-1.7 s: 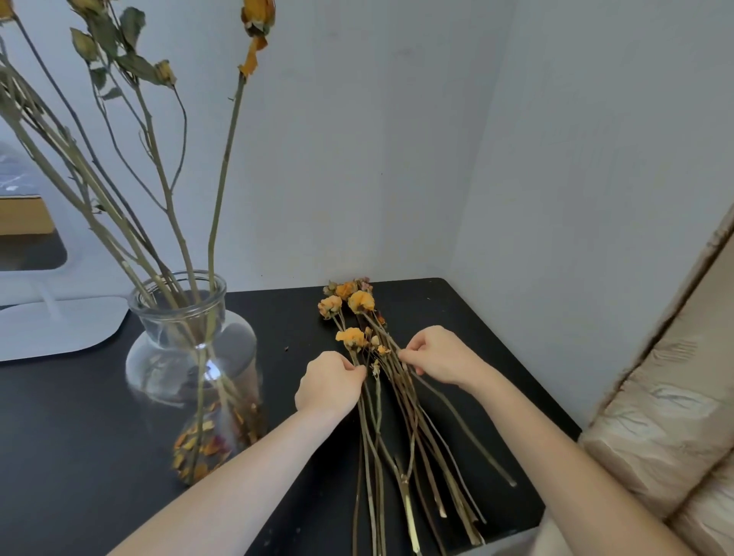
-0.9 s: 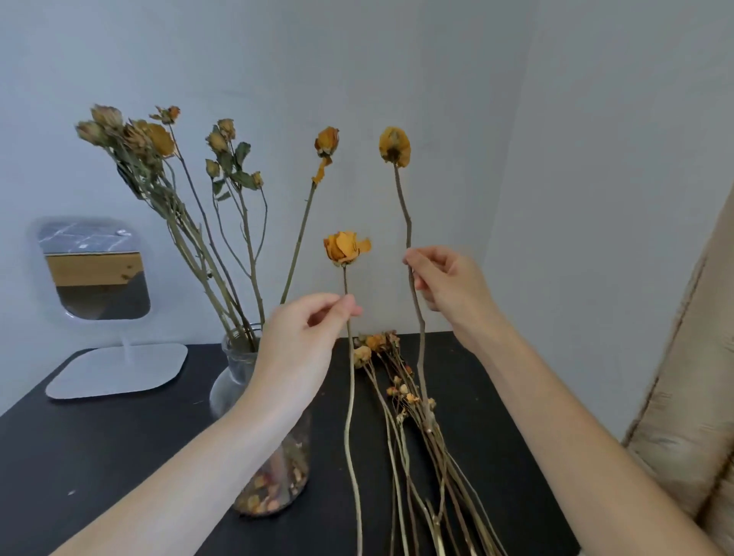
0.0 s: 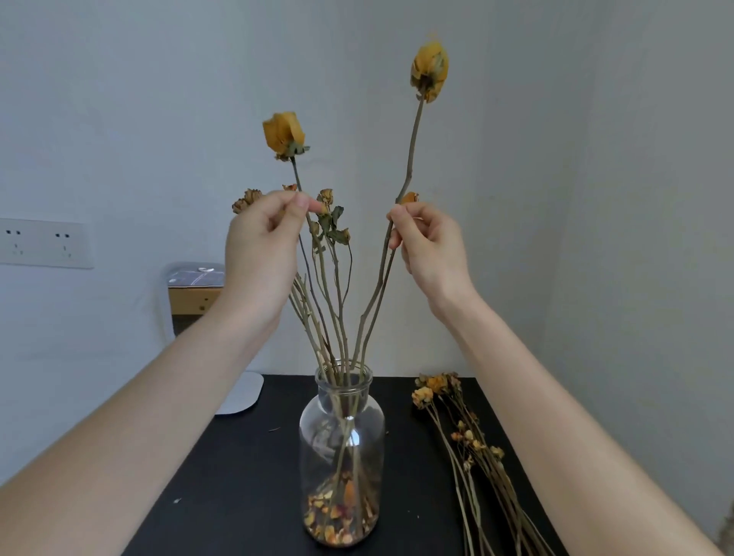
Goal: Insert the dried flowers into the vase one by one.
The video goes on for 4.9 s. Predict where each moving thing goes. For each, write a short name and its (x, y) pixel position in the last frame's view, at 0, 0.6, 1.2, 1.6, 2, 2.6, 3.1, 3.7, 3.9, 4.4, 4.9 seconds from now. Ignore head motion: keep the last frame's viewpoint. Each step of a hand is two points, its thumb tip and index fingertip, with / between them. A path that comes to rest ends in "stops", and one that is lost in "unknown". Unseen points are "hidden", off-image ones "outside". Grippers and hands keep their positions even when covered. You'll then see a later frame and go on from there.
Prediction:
orange dried rose: (318, 258) (334, 382) (334, 396) (335, 386) stops
large yellow dried rose: (393, 218) (369, 333) (360, 359) (360, 363) stops
peach dried rose: (455, 472) (455, 472) (455, 472) (455, 472) (455, 472) (464, 493) (458, 506) (456, 506) (455, 508) (456, 466) (418, 389)
pale greenish dried rose: hidden hidden hidden hidden hidden (474, 512) (466, 495) (466, 503) (477, 500) (505, 436) (486, 400)
left hand: (300, 191)/(328, 202) (334, 343)/(344, 349) (336, 366)/(339, 369) (335, 400)/(325, 393) (458, 494)/(451, 507) (462, 450)/(452, 460) (446, 436)/(448, 444) (456, 446)/(460, 457) (457, 447)/(462, 460) (461, 418)/(464, 427) (425, 396)/(437, 402)
right hand: (397, 207)/(389, 219) (366, 317)/(365, 328) (352, 344)/(351, 355) (356, 358)/(358, 368) (448, 390)/(443, 385) (479, 453)/(496, 466) (495, 446)/(501, 461) (463, 437)/(468, 448) (450, 442)/(459, 457) (485, 364)/(482, 392) (480, 316)/(471, 343)

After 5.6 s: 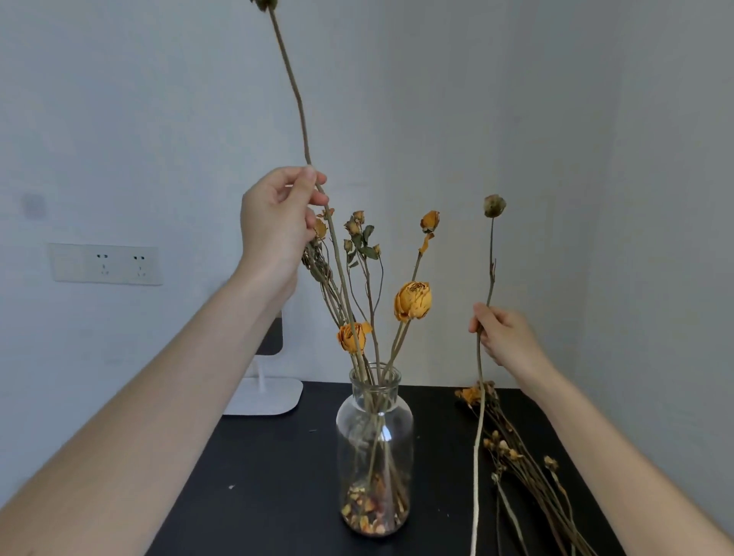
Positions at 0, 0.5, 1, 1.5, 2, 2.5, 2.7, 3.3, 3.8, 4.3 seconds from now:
clear glass vase: (375, 453) (375, 453) (375, 453) (375, 453) (377, 447) (373, 445) (372, 447) (370, 448) (359, 442) (361, 436)
peach dried rose: (319, 193) (333, 230) (369, 326) stops
pale greenish dried rose: (481, 378) (472, 384) (464, 387) (466, 339) (505, 252) (485, 249) (451, 261) (403, 319) (393, 325) (395, 324)
left hand: (305, 169)/(326, 175) (327, 217)/(341, 222) (367, 253)/(368, 259) (328, 357)/(325, 367) (404, 403)/(385, 369) (399, 393)/(370, 362) (398, 393)/(369, 362) (396, 398)/(372, 365) (381, 402)/(370, 368) (374, 401)/(354, 362)
right hand: (476, 302)/(467, 332) (466, 311)/(458, 339) (459, 318)/(451, 346) (478, 284)/(464, 311) (536, 219)/(513, 243) (507, 215)/(492, 240) (457, 234)/(448, 259) (399, 314)/(392, 323) (390, 328)/(382, 333) (389, 328)/(388, 335)

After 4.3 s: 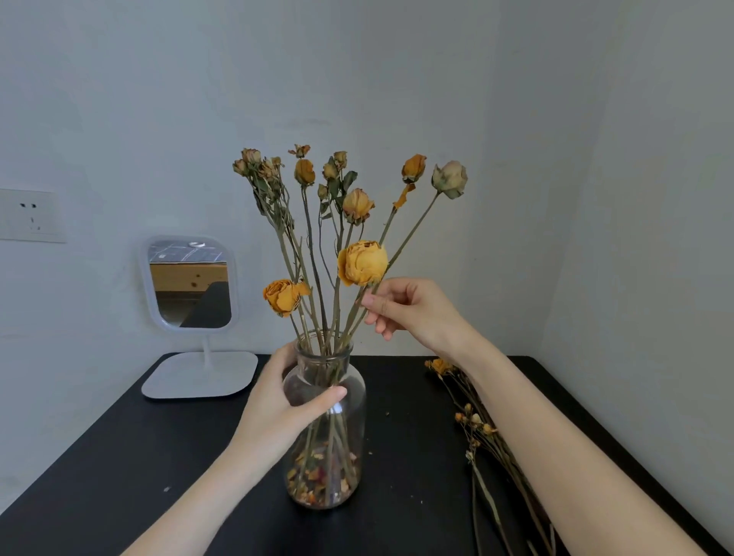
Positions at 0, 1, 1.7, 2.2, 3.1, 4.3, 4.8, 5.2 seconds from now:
clear glass vase: (327, 426) (324, 421) (324, 421) (324, 421) (324, 421) (324, 421) (325, 423) (335, 408)
short dried rosebud stem: (490, 502) (494, 531) (481, 523) (465, 518) (263, 334) (320, 396) (330, 382) (330, 382)
thin stem with red bud: hidden (472, 546) (474, 547) (468, 524) (442, 373) (417, 371) (447, 294) (480, 225)
left hand: (343, 390)/(318, 341) (479, 452)/(467, 460) (465, 449)/(461, 458) (450, 440)/(453, 448) (212, 276)/(234, 272) (322, 334)/(319, 328) (342, 376)/(327, 342) (352, 361)/(328, 328)
right hand: (361, 301)/(361, 310) (487, 443)/(489, 450) (461, 440)/(460, 455) (472, 428)/(468, 444) (455, 322)/(446, 331) (428, 323)/(419, 334) (458, 268)/(443, 285) (482, 217)/(466, 230)

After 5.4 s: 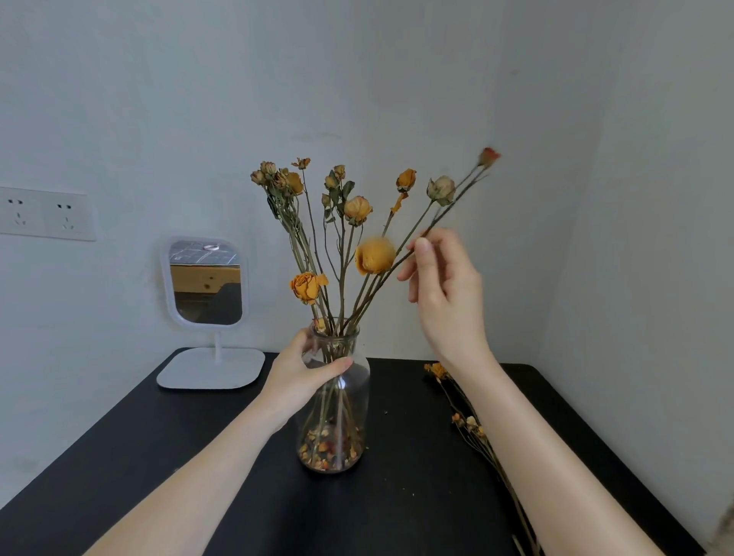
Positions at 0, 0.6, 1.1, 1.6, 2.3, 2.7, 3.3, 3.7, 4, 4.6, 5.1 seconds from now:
thin stem with red bud: (411, 252) (341, 312) (338, 335) stops
leafy dried sprig with several buds: hidden hidden hidden hidden hidden hidden (507, 498) (484, 482) (479, 477) (476, 461) (454, 445)
long-stemmed golden dried rose: (496, 446) (496, 446) (496, 446) (496, 446) (496, 446) (496, 446) (496, 446) (496, 446) (496, 446) (547, 440) (550, 435)
left hand: (351, 357)/(329, 326) (353, 358)/(333, 328) (358, 362)/(337, 329) (357, 363)/(338, 330) (336, 378)/(313, 345) (468, 483)/(468, 471) (502, 457)/(492, 471) (486, 452)/(486, 473) (481, 445)/(485, 466) (478, 432)/(484, 452) (456, 407)/(460, 432)
right hand: (418, 242)/(406, 249) (334, 294)/(336, 291) (336, 308)/(336, 304) (334, 302)/(336, 301) (350, 324)/(351, 311) (484, 398)/(481, 405) (498, 443)/(504, 455) (508, 440)/(510, 448) (511, 438)/(516, 438) (501, 447)/(508, 450) (506, 444)/(520, 452)

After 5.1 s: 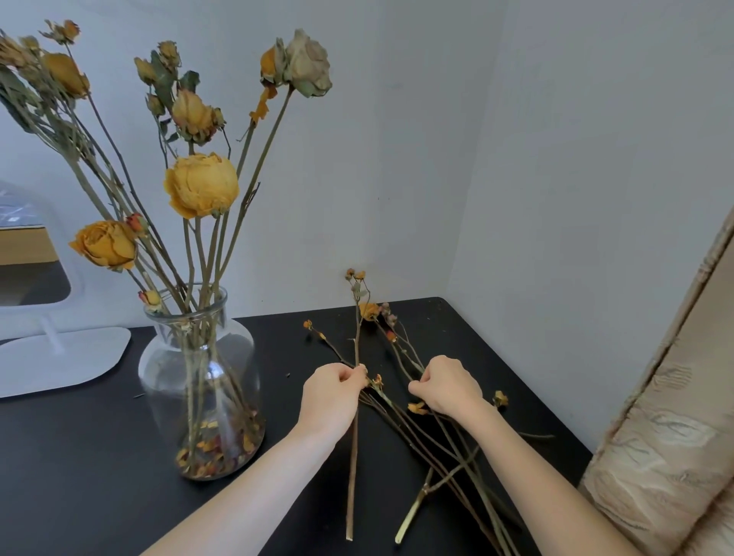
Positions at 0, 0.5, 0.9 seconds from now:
leafy dried sprig with several buds: (356, 401) (349, 388) (337, 379)
long-stemmed golden dried rose: (434, 410) (437, 390) (435, 411)
left hand: (357, 360)/(362, 387) (348, 353)/(364, 376) (338, 356)/(352, 374)
right hand: (413, 384)/(426, 390) (405, 360)/(416, 371) (398, 348)/(409, 363)

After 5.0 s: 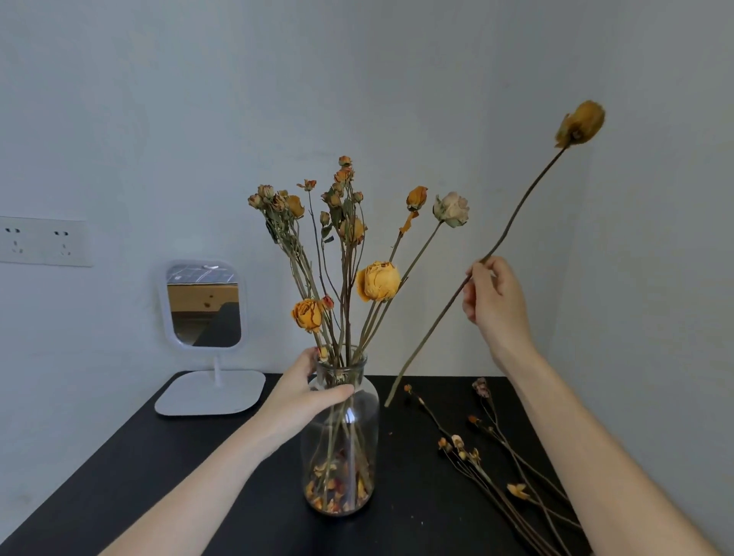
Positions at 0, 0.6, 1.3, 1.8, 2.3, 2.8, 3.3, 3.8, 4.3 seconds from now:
clear glass vase: (341, 436) (343, 432) (343, 432) (343, 431) (342, 430) (344, 430) (337, 421) stops
long-stemmed golden dried rose: (479, 266) (482, 230) (388, 291) (371, 310) (366, 305) (369, 313) (366, 308) stops
left hand: (357, 388)/(342, 354) (369, 376)/(344, 350) (369, 376)/(343, 350) (368, 375)/(340, 348) (368, 374)/(342, 348) (370, 375)/(338, 349) (447, 485)/(442, 476) (488, 463)/(484, 480) (535, 484)/(526, 500)
right hand: (475, 264)/(464, 274) (483, 230)/(472, 241) (374, 298)/(375, 309) (367, 310)/(363, 318) (361, 303)/(357, 307) (367, 313)/(363, 311) (480, 375)/(477, 372) (558, 465)/(563, 475) (604, 529)/(620, 540)

